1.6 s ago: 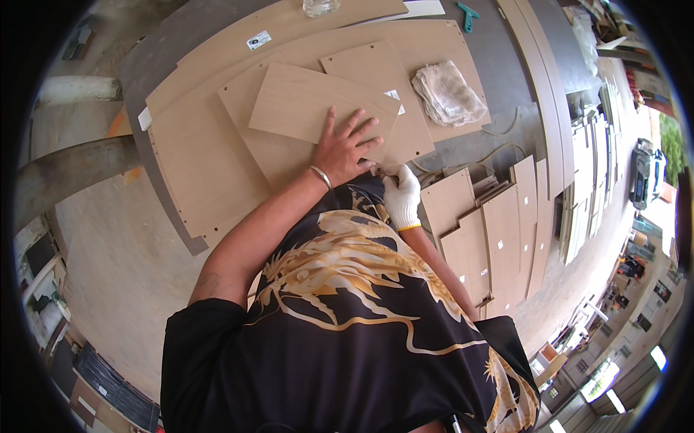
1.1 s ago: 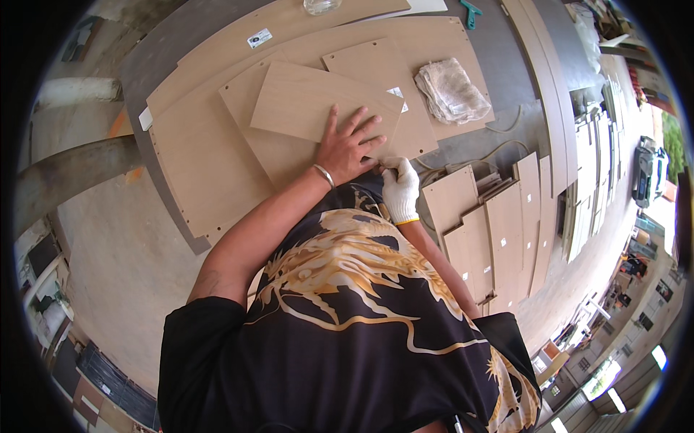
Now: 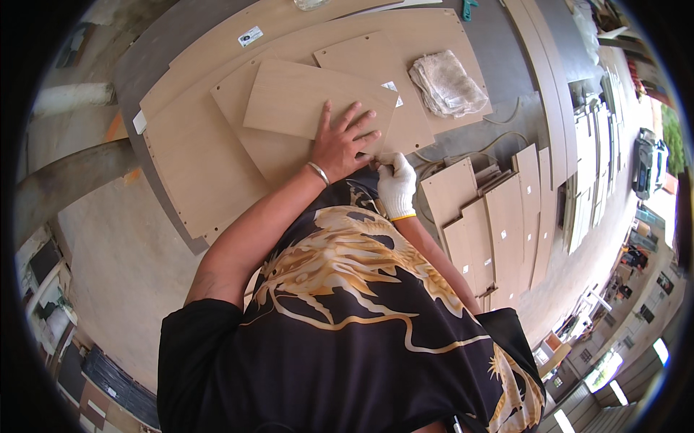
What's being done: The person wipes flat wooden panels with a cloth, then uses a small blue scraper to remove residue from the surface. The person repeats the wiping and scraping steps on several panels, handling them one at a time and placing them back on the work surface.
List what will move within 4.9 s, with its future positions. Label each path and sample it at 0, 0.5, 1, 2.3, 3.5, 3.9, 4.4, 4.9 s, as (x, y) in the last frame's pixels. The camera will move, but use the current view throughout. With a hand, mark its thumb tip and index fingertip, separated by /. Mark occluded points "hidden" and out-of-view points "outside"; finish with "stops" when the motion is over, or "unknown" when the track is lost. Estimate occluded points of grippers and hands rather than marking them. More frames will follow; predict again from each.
right hand: (381, 165)/(381, 161) (387, 169)/(387, 164) (388, 168)/(389, 162) (393, 157)/(398, 162) (383, 163)/(378, 165) (382, 161)/(380, 165) (378, 160)/(379, 162) (383, 165)/(377, 154)

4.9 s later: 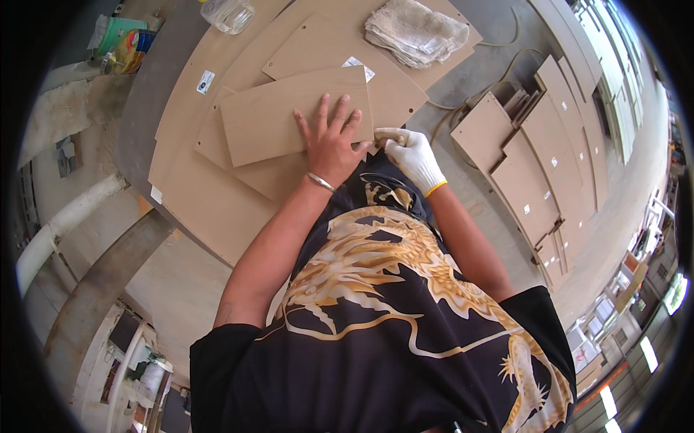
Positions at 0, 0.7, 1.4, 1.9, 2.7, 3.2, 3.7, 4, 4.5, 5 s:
right hand: (387, 142)/(378, 134) (379, 144)/(368, 137) (373, 144)/(369, 139) (376, 141)/(373, 139) (384, 138)/(385, 137) (383, 143)/(382, 141) (375, 146)/(384, 141) (385, 147)/(381, 142) (372, 144)/(375, 141) (376, 149)/(372, 141)

